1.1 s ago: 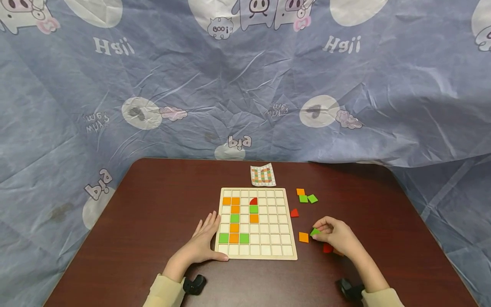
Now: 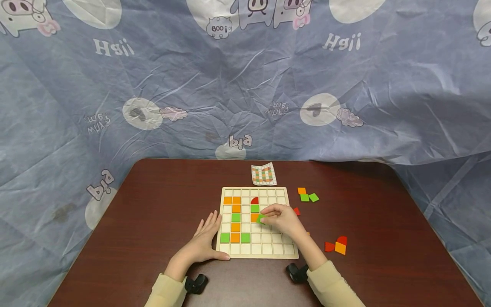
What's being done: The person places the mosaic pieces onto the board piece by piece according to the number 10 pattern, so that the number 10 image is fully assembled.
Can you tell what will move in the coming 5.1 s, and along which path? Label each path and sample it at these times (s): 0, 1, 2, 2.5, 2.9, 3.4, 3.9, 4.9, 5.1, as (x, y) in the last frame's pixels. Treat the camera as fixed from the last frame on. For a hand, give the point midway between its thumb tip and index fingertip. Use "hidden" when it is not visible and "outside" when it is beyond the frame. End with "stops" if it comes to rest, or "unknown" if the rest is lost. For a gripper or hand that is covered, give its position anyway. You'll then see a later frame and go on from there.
green square tile: (261, 218) (255, 227) stops
red quarter-circle tile: (296, 211) (296, 211) (296, 211) (296, 211) (295, 212) (297, 211) (299, 212) (259, 231) (257, 234)
right hand: (266, 218) (261, 226) (282, 206) (298, 206) (301, 209) (299, 212) (303, 215) (263, 232) (261, 235)

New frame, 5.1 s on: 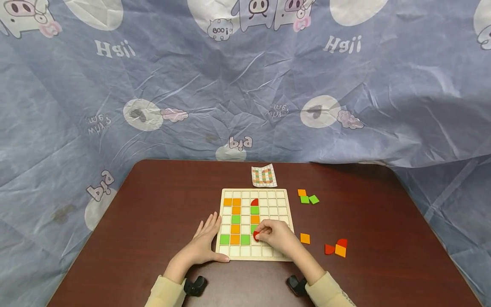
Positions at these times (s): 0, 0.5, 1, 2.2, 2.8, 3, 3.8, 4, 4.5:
orange square tile: (305, 239) (305, 239) (305, 239) (305, 239) (306, 238) (306, 238) (306, 238) (305, 232) (291, 220)
right hand: (261, 237) (260, 238) (261, 240) (294, 225) (307, 238) (309, 241) (311, 242) (310, 237) (296, 224)

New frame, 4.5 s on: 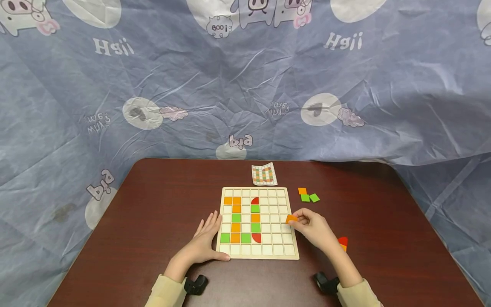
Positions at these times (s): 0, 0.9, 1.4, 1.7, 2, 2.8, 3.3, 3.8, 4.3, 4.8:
orange square tile: (292, 219) (267, 237) stops
red quarter-circle tile: (343, 241) (343, 241) (343, 241) (343, 241) (343, 241) (343, 241) (343, 240) (345, 241) (345, 238) (323, 223)
right hand: (296, 222) (273, 237) (272, 237) (273, 236) (278, 230) (338, 224) (345, 240) (347, 243) (343, 241) (323, 224)

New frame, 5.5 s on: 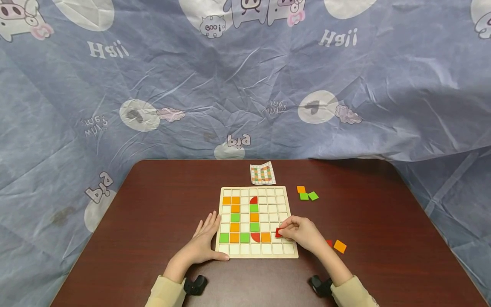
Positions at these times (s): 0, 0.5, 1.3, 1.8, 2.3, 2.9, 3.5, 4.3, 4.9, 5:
orange square tile: (340, 246) (340, 246) (340, 246) (340, 246) (339, 245) (340, 246) (330, 233) (286, 215) (274, 223) (274, 223)
right hand: (285, 232) (280, 237) (306, 221) (336, 231) (341, 244) (343, 248) (333, 234) (291, 216) (278, 222) (278, 223)

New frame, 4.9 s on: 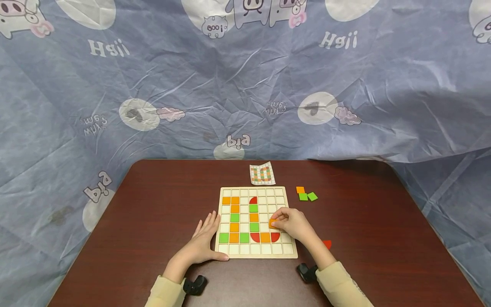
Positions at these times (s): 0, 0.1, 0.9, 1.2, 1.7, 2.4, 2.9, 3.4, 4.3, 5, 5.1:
green square tile: (312, 196) (312, 196) (312, 196) (312, 196) (312, 196) (311, 195) (312, 196) (312, 195) (284, 196) (274, 213) (274, 214)
right hand: (278, 223) (278, 223) (278, 225) (281, 218) (309, 194) (319, 193) (318, 198) (320, 199) (291, 196) (280, 211) (279, 212)

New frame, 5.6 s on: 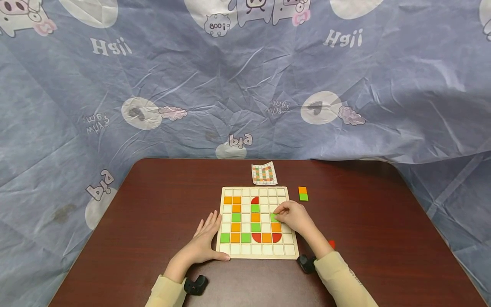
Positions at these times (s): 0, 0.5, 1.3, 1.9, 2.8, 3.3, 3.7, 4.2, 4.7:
green square tile: (304, 197) (304, 197) (304, 197) (303, 196) (308, 197) (298, 196) (280, 200) (274, 207) (274, 208)
right hand: (280, 216) (285, 208) (312, 189) (309, 193) (313, 199) (301, 195) (286, 198) (280, 205) (280, 207)

